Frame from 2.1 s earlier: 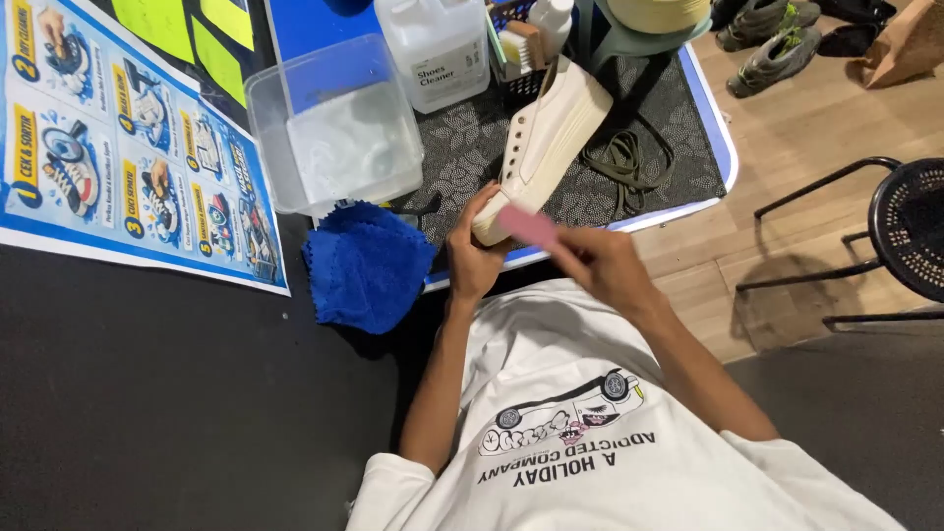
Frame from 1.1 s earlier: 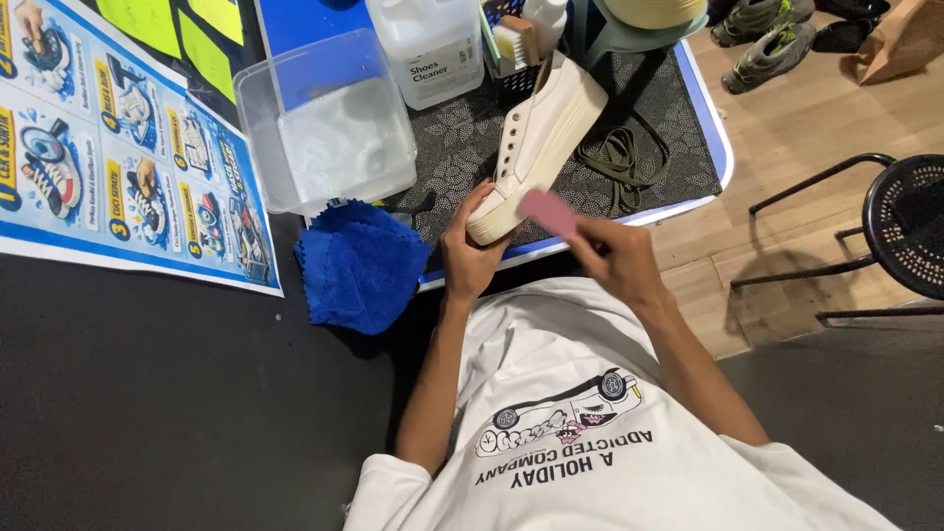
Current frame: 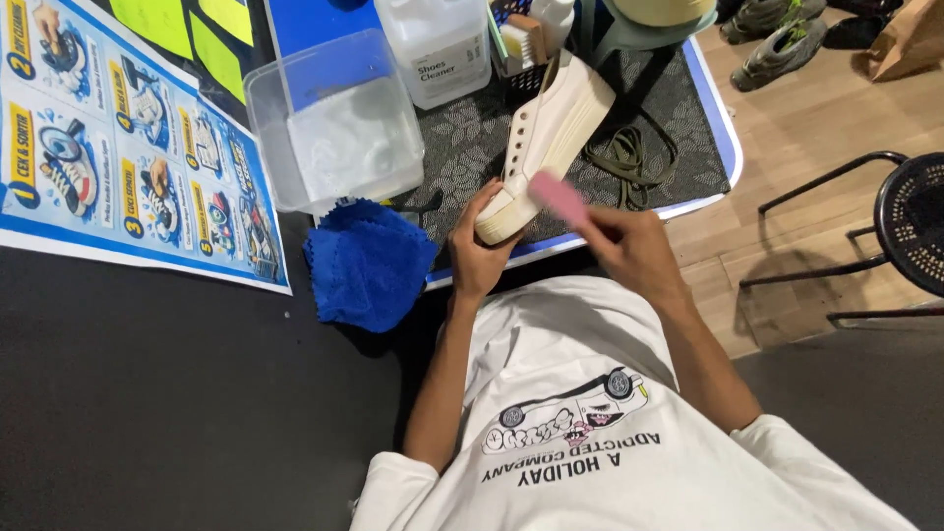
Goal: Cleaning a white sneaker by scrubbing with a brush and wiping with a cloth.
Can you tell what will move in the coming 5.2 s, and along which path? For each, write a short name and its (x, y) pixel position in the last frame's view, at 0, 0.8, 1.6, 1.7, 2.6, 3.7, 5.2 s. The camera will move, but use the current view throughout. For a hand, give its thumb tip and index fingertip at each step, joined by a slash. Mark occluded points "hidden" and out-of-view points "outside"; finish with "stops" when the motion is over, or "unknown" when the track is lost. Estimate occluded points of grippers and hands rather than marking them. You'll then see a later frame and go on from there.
pink scrubbing brush: (565, 204) (522, 239) (566, 205) (560, 217) (558, 220) (546, 228) (539, 224)
right hand: (574, 227)/(567, 222) (540, 258)/(536, 243) (574, 227)/(570, 220) (572, 235)/(566, 229) (574, 238)/(565, 229) (565, 244)/(558, 236) (550, 243)/(549, 233)

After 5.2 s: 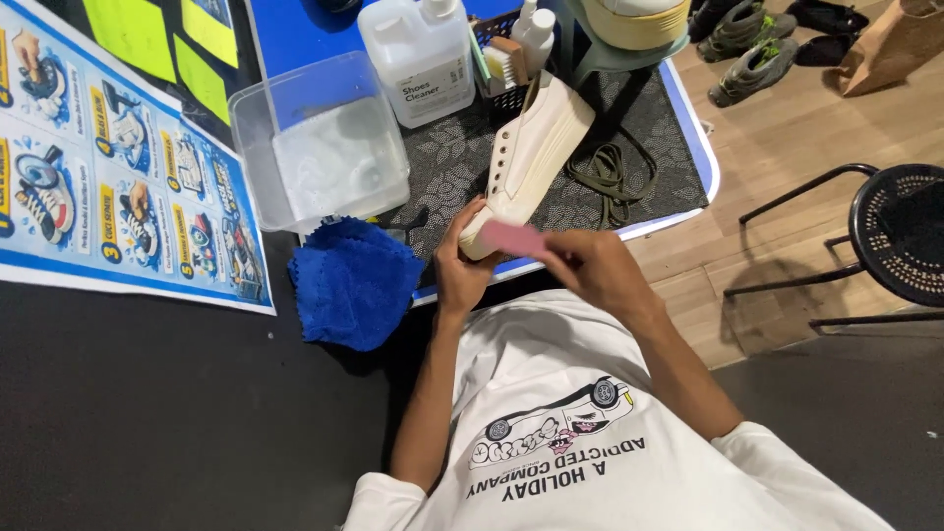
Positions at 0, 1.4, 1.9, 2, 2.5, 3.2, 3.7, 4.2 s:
pink scrubbing brush: (522, 240) (378, 171) (394, 175) stops
blue microfiber cloth: (354, 283) (354, 283) (354, 283) (354, 283) (350, 276) (369, 293) (660, 193) (533, 208)
right hand: (534, 258)/(532, 248) (410, 164)/(395, 153) (356, 285)/(364, 249) (364, 307)/(364, 248) (352, 337)/(347, 327) (400, 234)/(448, 189) (695, 158)/(694, 155) (503, 228)/(497, 185)

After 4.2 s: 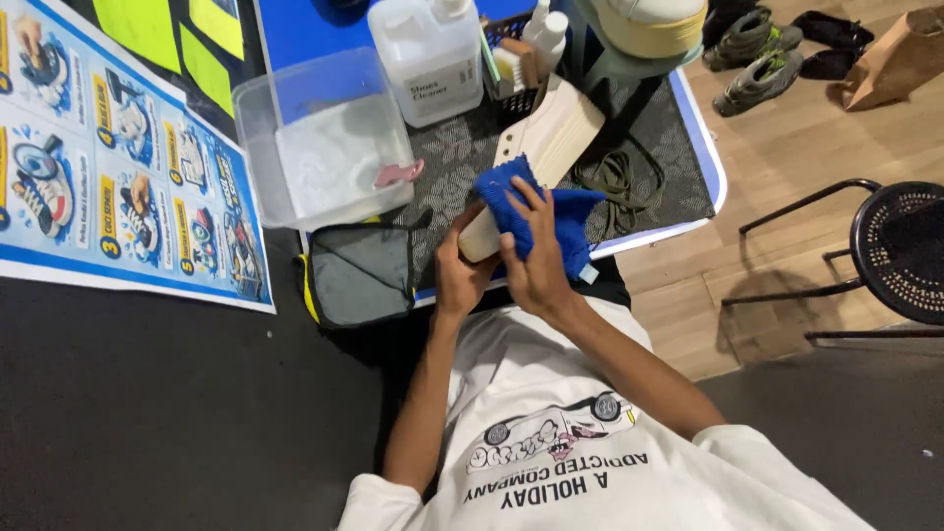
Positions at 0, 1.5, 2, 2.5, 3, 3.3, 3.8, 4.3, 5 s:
white platform sneaker: (543, 152) (536, 176) (543, 167) (516, 178) (530, 172) (535, 166) (539, 169) (540, 164) (516, 199)
pink scrubbing brush: (398, 174) (398, 174) (398, 174) (398, 174) (398, 174) (378, 165) (344, 150) (310, 135) (347, 117)
blue microfiber cloth: (540, 215) (614, 193) (503, 221) (550, 197) (359, 275) (382, 257) stops
left hand: (511, 242)/(482, 202) (514, 257)/(488, 213) (498, 260)/(484, 227) (504, 252)/(478, 213) (480, 245)/(473, 231) (483, 230)/(480, 220) (488, 239)/(475, 234) (482, 238)/(473, 205) (475, 243)/(462, 205)
right hand: (508, 234)/(503, 190) (659, 180)/(635, 213) (502, 261)/(493, 238) (551, 181)/(545, 169) (385, 268)/(375, 247) (378, 180)/(384, 145) (375, 157)/(372, 163) (353, 122)/(327, 101) (396, 123)/(388, 107)

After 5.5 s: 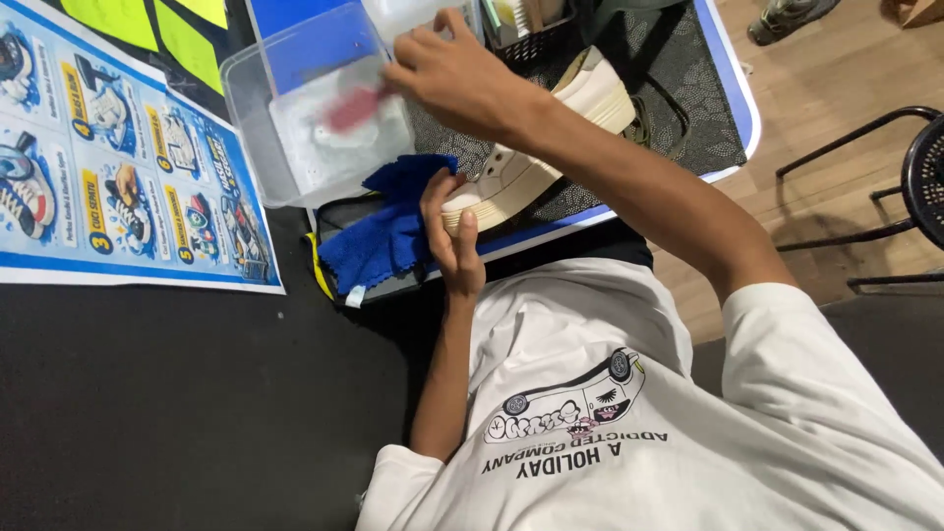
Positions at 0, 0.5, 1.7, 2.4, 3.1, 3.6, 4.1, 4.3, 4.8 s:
white platform sneaker: (528, 162) (519, 163) (542, 138) stops
pink scrubbing brush: (358, 106) (457, 107) (554, 182) (543, 182) (574, 153) (566, 164) (570, 160) (586, 140) (586, 150)
left hand: (465, 216)/(452, 180) (508, 215)/(437, 166) (521, 213)/(472, 195) (516, 214)/(472, 194) stops
right hand: (405, 86)/(384, 77) (500, 126)/(484, 105) (573, 197)/(588, 220) (565, 185)/(557, 196) (599, 160)/(592, 174) (585, 164)/(578, 183) (591, 167)/(582, 179) (610, 155)/(595, 165) (605, 166)/(598, 193)

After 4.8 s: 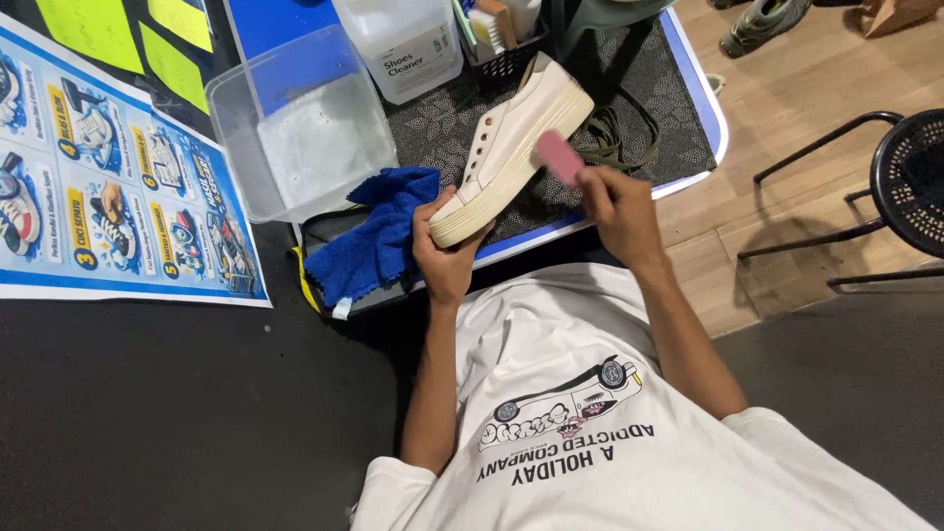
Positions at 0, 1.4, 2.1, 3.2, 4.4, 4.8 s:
white platform sneaker: (515, 149) (517, 148) (513, 145) (497, 161) (512, 145) (517, 149)
pink scrubbing brush: (563, 159) (572, 137) (517, 193) (278, 91) (514, 190) (525, 197)
right hand: (582, 175)/(577, 200) (595, 152)/(586, 180) (541, 201)/(538, 214) (303, 92)/(314, 92) (538, 197)/(528, 179) (549, 201)/(540, 187)

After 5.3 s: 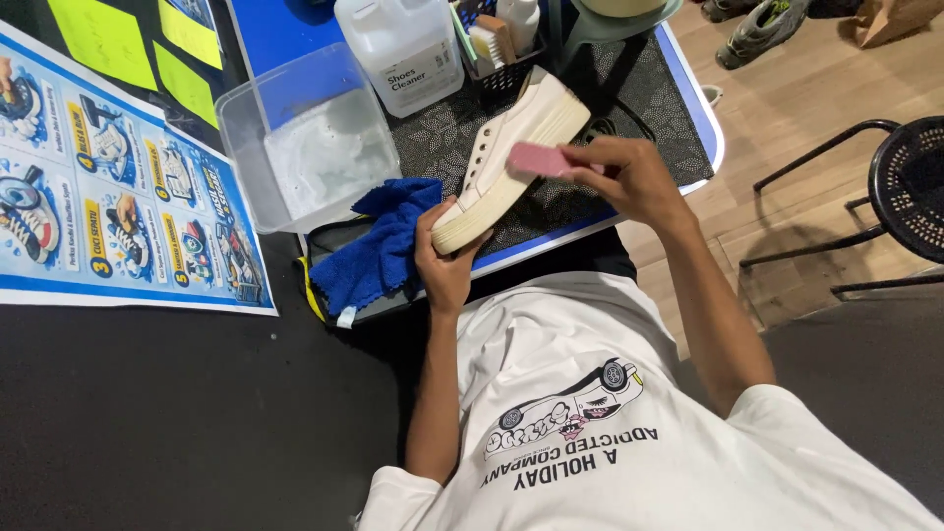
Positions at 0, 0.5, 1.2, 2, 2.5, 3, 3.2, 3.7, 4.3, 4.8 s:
pink scrubbing brush: (547, 161) (558, 147) (557, 151) (568, 170) (563, 170) (588, 136) (593, 152) (584, 117) (534, 198) (521, 225)
left hand: (491, 230)/(449, 204) (435, 231)/(439, 203) (454, 220)/(441, 204) (453, 222)/(444, 213) (458, 226)/(449, 216) (459, 226)/(448, 215) (459, 227)/(448, 216) (457, 226)/(448, 215) (459, 222)/(450, 215) (465, 223)/(455, 216)
right hand: (569, 177)/(560, 159) (582, 158)/(569, 138) (578, 169)/(571, 149) (597, 180)/(580, 167) (591, 180)/(571, 156) (628, 144)/(605, 121) (630, 150)/(608, 140) (616, 130)/(599, 107) (550, 221)/(542, 197) (538, 251)/(533, 222)

